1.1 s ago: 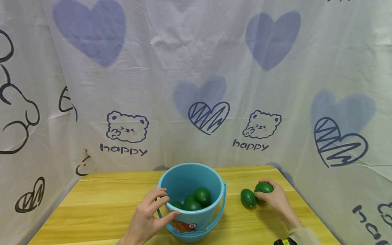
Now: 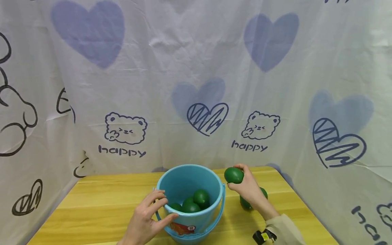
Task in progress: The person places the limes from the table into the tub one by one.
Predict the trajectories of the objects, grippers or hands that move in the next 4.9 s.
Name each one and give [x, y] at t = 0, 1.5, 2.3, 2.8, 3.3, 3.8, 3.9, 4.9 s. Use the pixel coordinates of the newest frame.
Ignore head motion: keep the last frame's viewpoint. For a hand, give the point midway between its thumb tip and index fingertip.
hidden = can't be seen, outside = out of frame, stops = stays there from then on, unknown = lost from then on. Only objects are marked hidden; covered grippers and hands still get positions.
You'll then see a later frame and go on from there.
green lime: [234, 176] [206, 168] [178, 198] stops
right hand: [228, 173] [202, 165] [202, 166] [204, 166] [210, 167] [220, 169] [223, 170] [247, 177]

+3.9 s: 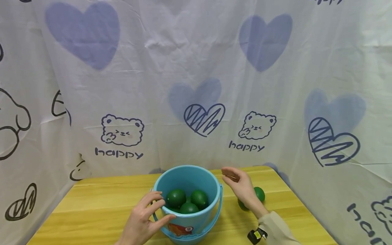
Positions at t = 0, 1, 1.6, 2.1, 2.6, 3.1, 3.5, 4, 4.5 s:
green lime: [258, 195] [258, 195] [258, 195] [257, 196] [261, 196] [262, 194] [263, 190] [258, 183] [248, 178]
right hand: [220, 170] [244, 177] [253, 186] [249, 194] [254, 193] [254, 189] [252, 185] [248, 179] [238, 174]

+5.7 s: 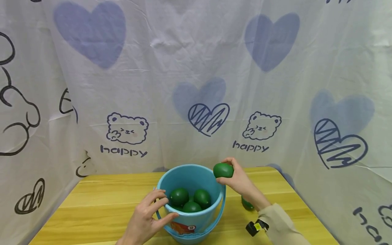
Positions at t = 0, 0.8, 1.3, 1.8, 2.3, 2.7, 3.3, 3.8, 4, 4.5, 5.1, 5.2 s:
green lime: [224, 171] [210, 170] [208, 170] [191, 185] stops
right hand: [217, 168] [203, 169] [201, 168] [201, 167] [204, 166] [208, 166] [220, 168] [227, 170] [230, 172] [237, 179] [246, 183] [246, 183]

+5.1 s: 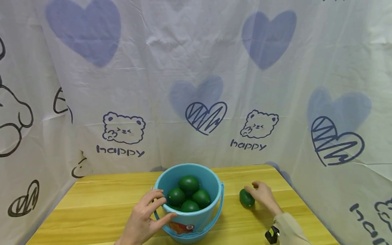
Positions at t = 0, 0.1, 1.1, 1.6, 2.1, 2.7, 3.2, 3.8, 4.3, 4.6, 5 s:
green lime: [247, 198] [247, 198] [246, 197] [246, 197] [246, 192] [249, 184] [241, 178] [235, 175] [230, 171] [228, 172] [224, 174]
right hand: [244, 181] [244, 182] [240, 192] [240, 190] [239, 185] [239, 178] [231, 173] [224, 169] [222, 166] [219, 166] [215, 167]

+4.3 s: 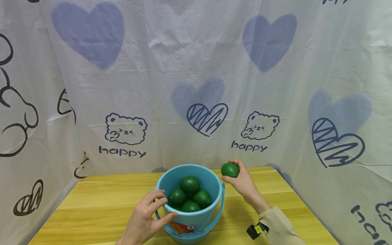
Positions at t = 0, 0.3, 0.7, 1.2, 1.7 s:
green lime: [230, 170] [228, 170] [222, 172] [212, 177] [199, 179]
right hand: [223, 167] [220, 167] [215, 168] [206, 173] [197, 175]

